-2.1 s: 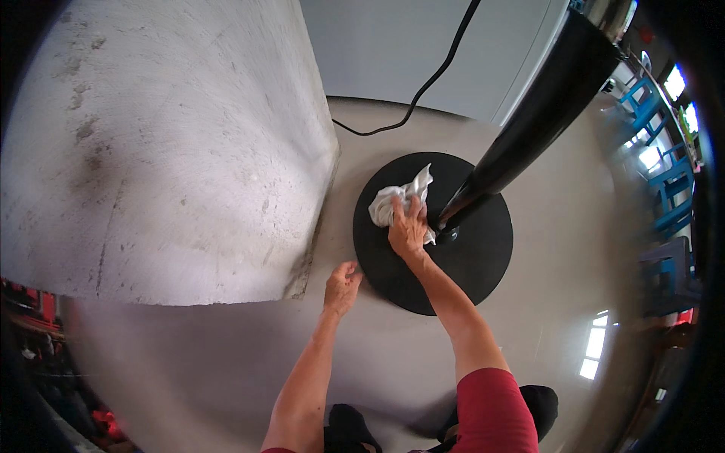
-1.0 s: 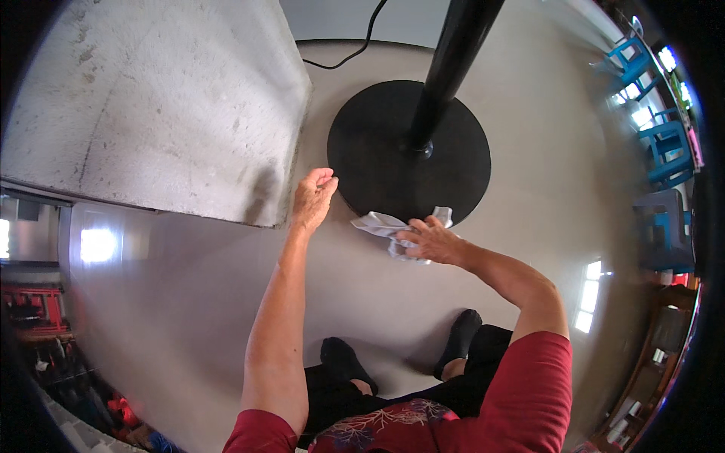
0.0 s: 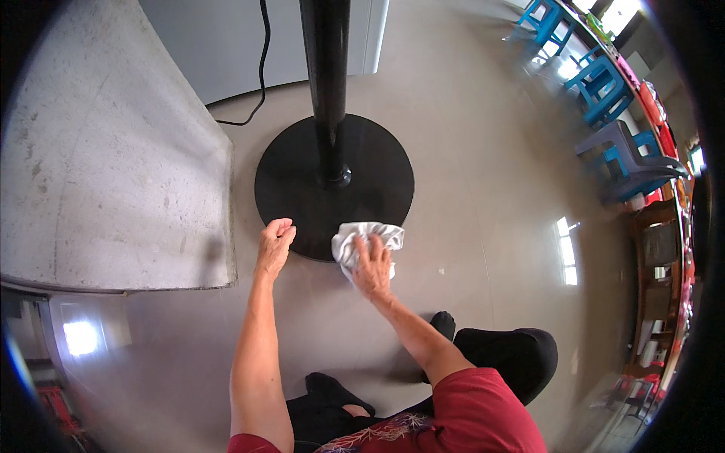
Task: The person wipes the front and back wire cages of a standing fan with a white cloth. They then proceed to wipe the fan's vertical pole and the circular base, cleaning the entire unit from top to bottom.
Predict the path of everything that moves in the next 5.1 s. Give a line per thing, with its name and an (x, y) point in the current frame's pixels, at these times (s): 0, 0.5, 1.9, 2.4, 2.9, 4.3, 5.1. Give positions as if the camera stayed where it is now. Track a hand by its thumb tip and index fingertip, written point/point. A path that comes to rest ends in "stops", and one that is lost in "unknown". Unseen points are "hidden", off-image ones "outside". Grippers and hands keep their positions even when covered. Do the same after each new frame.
white cloth: (365, 246) (403, 185) (274, 191) (318, 243) (376, 185) (353, 140) (361, 59)
left hand: (294, 227)/(291, 222) (290, 231)/(286, 225) (255, 242)/(254, 239) (267, 225)/(265, 221) (282, 229)/(281, 227) (294, 173)/(292, 169) (294, 166)/(295, 161)
right hand: (359, 264)/(356, 239) (400, 190)/(416, 175) (263, 224)/(255, 211) (337, 262)/(314, 261) (368, 195)/(378, 171) (353, 133)/(345, 112) (364, 53)/(363, 27)

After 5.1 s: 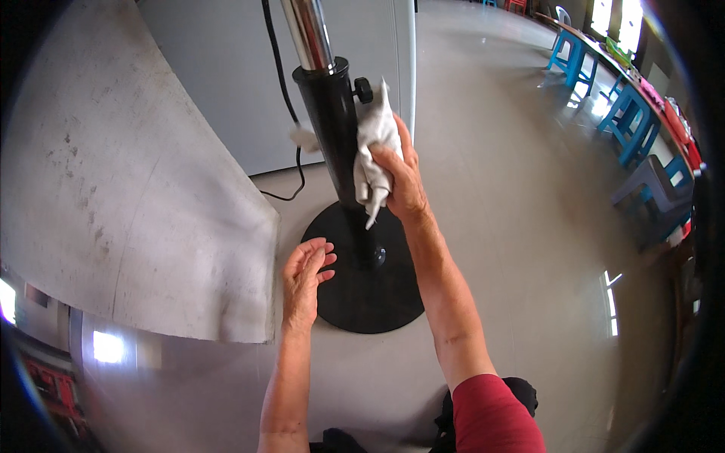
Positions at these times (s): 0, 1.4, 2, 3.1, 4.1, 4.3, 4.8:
white cloth: (376, 153) (336, 161) (364, 239) hidden outside (311, 58) (378, 163)
left hand: (322, 249)/(324, 242) (286, 241)/(291, 232) (258, 255)/(262, 245) (264, 239)/(268, 233) (264, 236)/(269, 230) (255, 236)/(260, 230) unknown
right hand: (376, 150)/(379, 117) (322, 184)/(314, 167) (356, 253)/(352, 249) unknown

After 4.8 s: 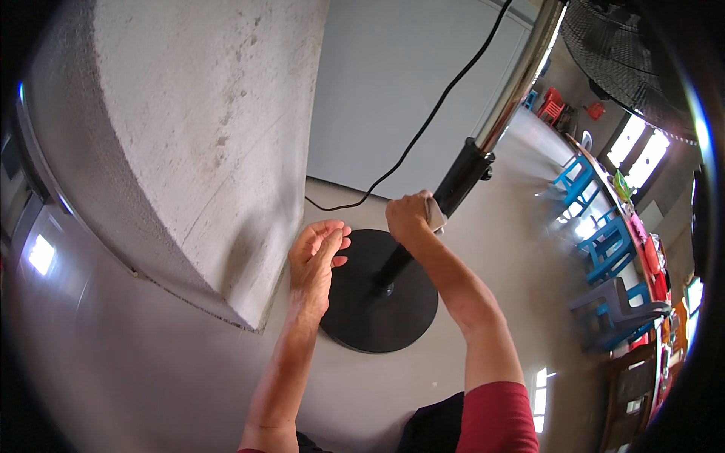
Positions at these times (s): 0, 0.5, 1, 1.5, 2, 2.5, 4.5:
white cloth: (431, 215) (396, 275) (451, 218) (404, 291) (417, 289) (398, 278) (337, 342)
right hand: (399, 222)/(400, 217) (379, 279)/(373, 272) (462, 209)/(466, 190) (399, 294)/(404, 279) (417, 300)/(430, 286) (400, 300)/(402, 282) (350, 357)/(334, 347)

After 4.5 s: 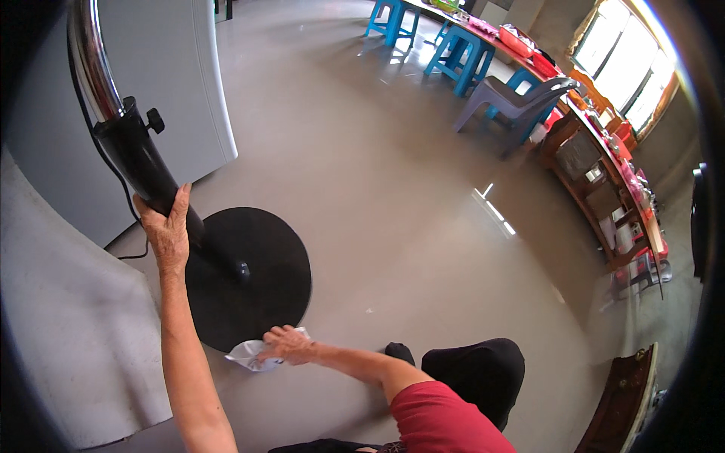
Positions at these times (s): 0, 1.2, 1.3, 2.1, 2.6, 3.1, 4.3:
white cloth: (261, 352) (325, 297) (355, 308) (452, 284) (448, 332) (435, 332) (604, 177)
left hand: (185, 187)/(161, 183) (183, 186)/(161, 182) (189, 184)/(167, 182) (156, 187)/(138, 184) (127, 217)/(123, 221) (417, 336)/(421, 346) (567, 181)/(563, 186)
right hand: (283, 353)/(262, 358) (326, 316)/(322, 295) (346, 309)/(348, 289) (456, 302)/(453, 287) (452, 350)/(448, 338) (471, 328)/(453, 322) (606, 177)/(601, 175)

